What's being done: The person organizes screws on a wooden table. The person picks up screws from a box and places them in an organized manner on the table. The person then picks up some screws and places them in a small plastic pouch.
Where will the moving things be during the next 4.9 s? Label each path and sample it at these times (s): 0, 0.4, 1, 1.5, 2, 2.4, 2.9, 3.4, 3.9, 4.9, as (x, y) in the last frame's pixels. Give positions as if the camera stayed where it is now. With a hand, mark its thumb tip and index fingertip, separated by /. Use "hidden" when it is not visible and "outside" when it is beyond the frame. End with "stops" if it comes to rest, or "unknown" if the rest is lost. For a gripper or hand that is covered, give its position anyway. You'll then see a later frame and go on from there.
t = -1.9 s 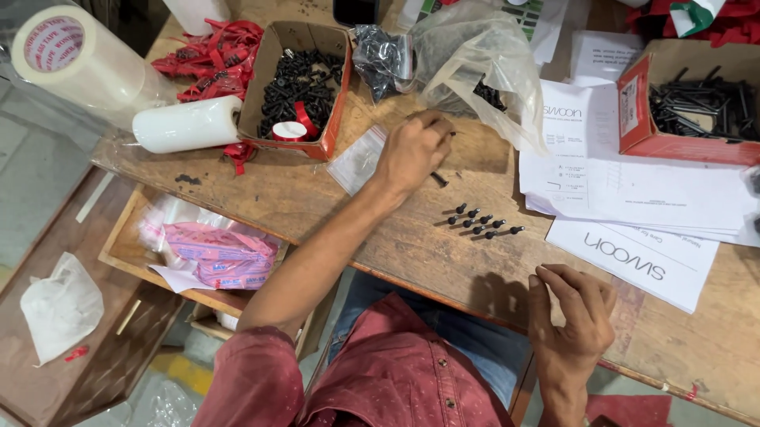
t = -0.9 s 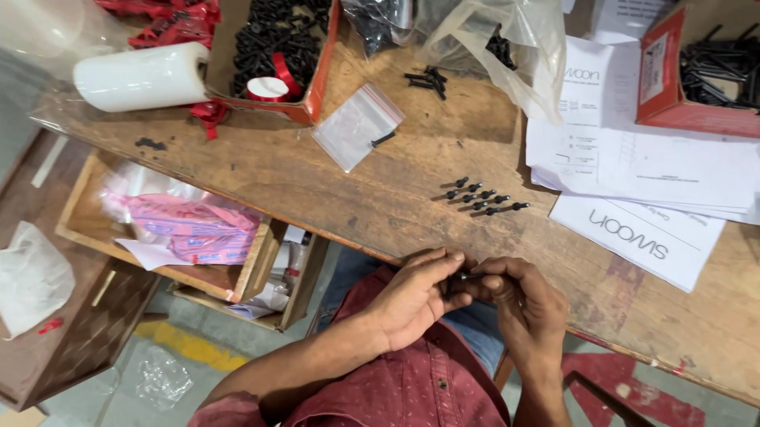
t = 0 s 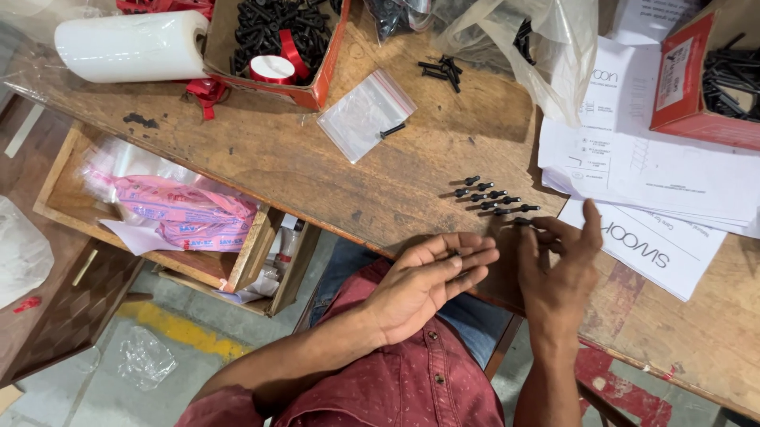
black screw: hidden (463, 252) (520, 241) (513, 241) stops
black screw: hidden hidden (446, 243) (467, 254) (486, 243) (501, 234) (512, 232) (503, 234) stops
black screw: (392, 129) (392, 129) (392, 129) (392, 129) (392, 129) (392, 129) (392, 129) (414, 155) (440, 184) (491, 229)
left hand: (458, 262)/(479, 243) (460, 253)/(480, 228) (449, 252)/(462, 227) (463, 261)/(470, 244) (490, 247)/(492, 236) (494, 240)/(498, 214) (498, 235)/(489, 220) (415, 137)/(413, 114) (448, 187)/(457, 162) (450, 108)/(464, 99)
right hand: (526, 233)/(582, 204) (468, 273)/(478, 256) (522, 248)/(581, 221) (525, 254)/(584, 231) (537, 257)/(582, 241) (540, 255)/(581, 240) (541, 258)/(578, 240) (534, 257)/(564, 241) (529, 253)/(548, 241) (531, 255)/(546, 244)

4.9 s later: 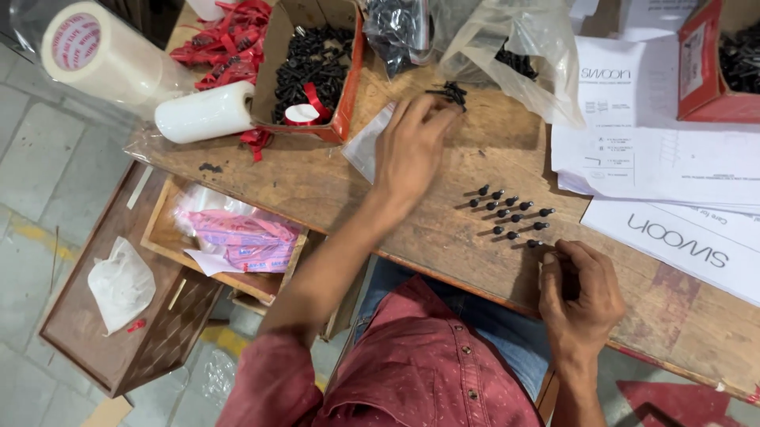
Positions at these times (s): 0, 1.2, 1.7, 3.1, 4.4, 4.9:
black screw: hidden (430, 123) (436, 128) (461, 227) stops
black screw: hidden (434, 98) (434, 98) (439, 107) (458, 240) (458, 240)
black screw: hidden hidden hidden hidden (451, 91) (461, 170)
left hand: (449, 128)/(461, 117) (480, 232)/(479, 220) (431, 133)/(434, 119) (432, 119)/(431, 99) (437, 166)/(443, 145) (449, 119)/(452, 106)

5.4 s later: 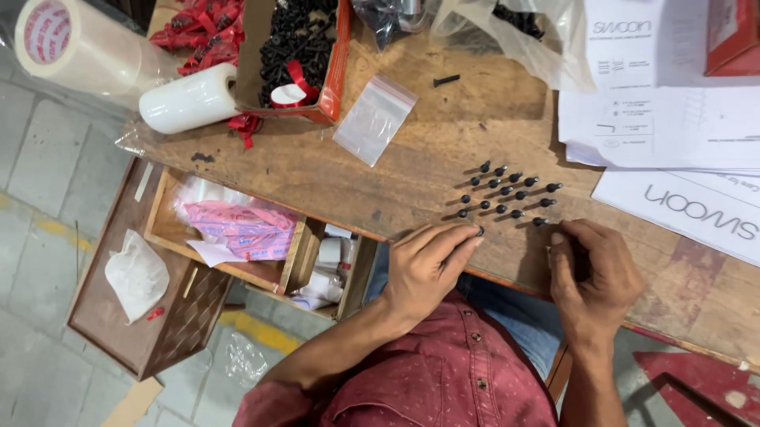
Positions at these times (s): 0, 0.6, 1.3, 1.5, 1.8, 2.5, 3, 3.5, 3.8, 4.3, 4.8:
large translucent plastic bag of screws: (517, 26) (517, 26) (517, 26) (517, 26) (517, 26) (517, 26) (517, 26) (517, 26) outside outside outside
black screw: (446, 81) (446, 81) (450, 92) (471, 167) (505, 293) (492, 233) (493, 230) (490, 219) stops
left hand: (476, 241)/(472, 229) (482, 235)/(477, 224) (440, 103)/(439, 83) (424, 164)/(440, 141) (490, 292)/(488, 277) (467, 269)/(454, 234) (461, 265)/(455, 235) (426, 184)/(423, 175) stops
right hand: (557, 235)/(565, 229) (558, 236)/(567, 227) (565, 239)/(575, 227) (565, 241)/(572, 232) (528, 284)/(529, 269) (509, 247)/(512, 233) (511, 244)/(517, 231) (536, 62)/(518, 49) (476, 5)/(463, 2) (463, 42)/(452, 33) (535, 102)/(525, 86)

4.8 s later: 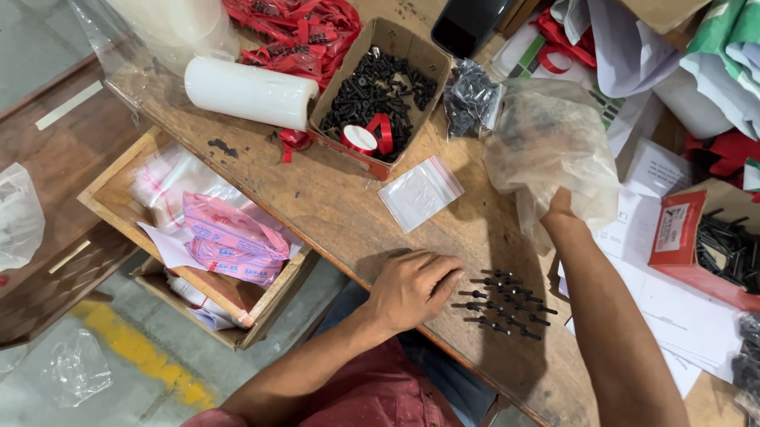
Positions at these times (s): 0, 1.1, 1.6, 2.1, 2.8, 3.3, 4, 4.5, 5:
large translucent plastic bag of screws: (551, 148) (585, 138) (602, 150) (575, 156) (605, 139) (667, 114) (654, 117) (666, 155) (680, 242)
handful of black screws: hidden hidden hidden hidden hidden (673, 132) (699, 206) (551, 182) (568, 201)
left hand: (458, 274)/(457, 266) (471, 266)/(470, 256) (533, 210)/(540, 165) (523, 191)/(520, 133) (578, 136)/(589, 107) (639, 66)/(648, 53) (632, 44)/(621, 35) (596, 104)/(608, 63) (485, 247)/(506, 238)
right hand: (524, 228)/(521, 213) (591, 154)/(603, 127) (555, 146)/(566, 111) (550, 161)/(553, 150) (619, 109)/(596, 115) (658, 108)/(649, 104) (692, 181)/(682, 179) (536, 177)/(534, 171) (569, 215)/(568, 193)

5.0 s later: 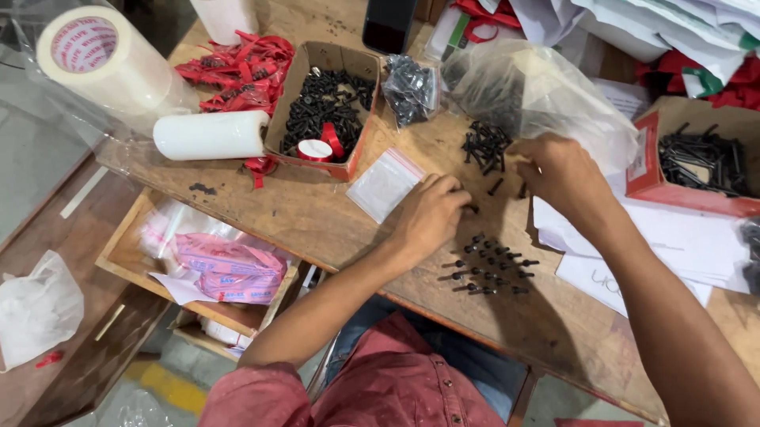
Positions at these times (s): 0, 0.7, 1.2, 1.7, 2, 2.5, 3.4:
black screw: (471, 209) (465, 204) (466, 211) (468, 206) hidden hidden (510, 314)
black screw: hidden (590, 268) (504, 307) (501, 300) (497, 294) stops
left hand: (452, 214)/(469, 202) (466, 211)/(464, 202) (465, 216)/(466, 208) (464, 210)/(466, 203) (458, 299)/(457, 278) (488, 350)/(485, 308) (457, 316)/(452, 286)
right hand: (513, 166)/(508, 147) (594, 272)/(589, 254) (503, 317)/(512, 311) (502, 313)/(513, 306) (502, 345)/(512, 327) (491, 368)/(494, 343) (506, 319)/(516, 311)

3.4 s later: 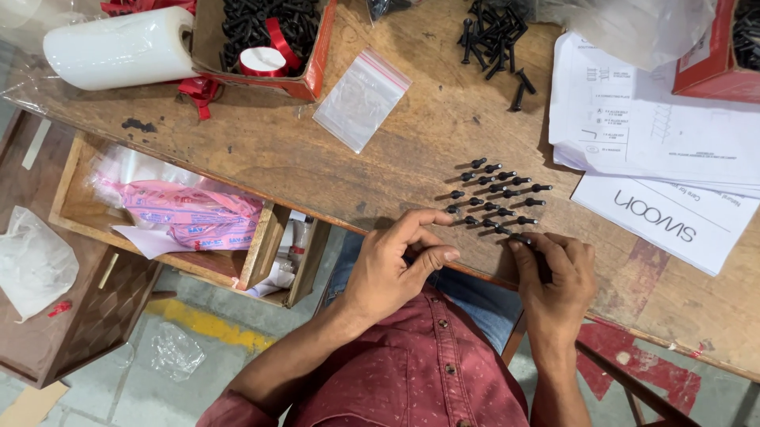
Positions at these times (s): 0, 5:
left hand: (454, 256)/(448, 220) (421, 308)/(430, 279)

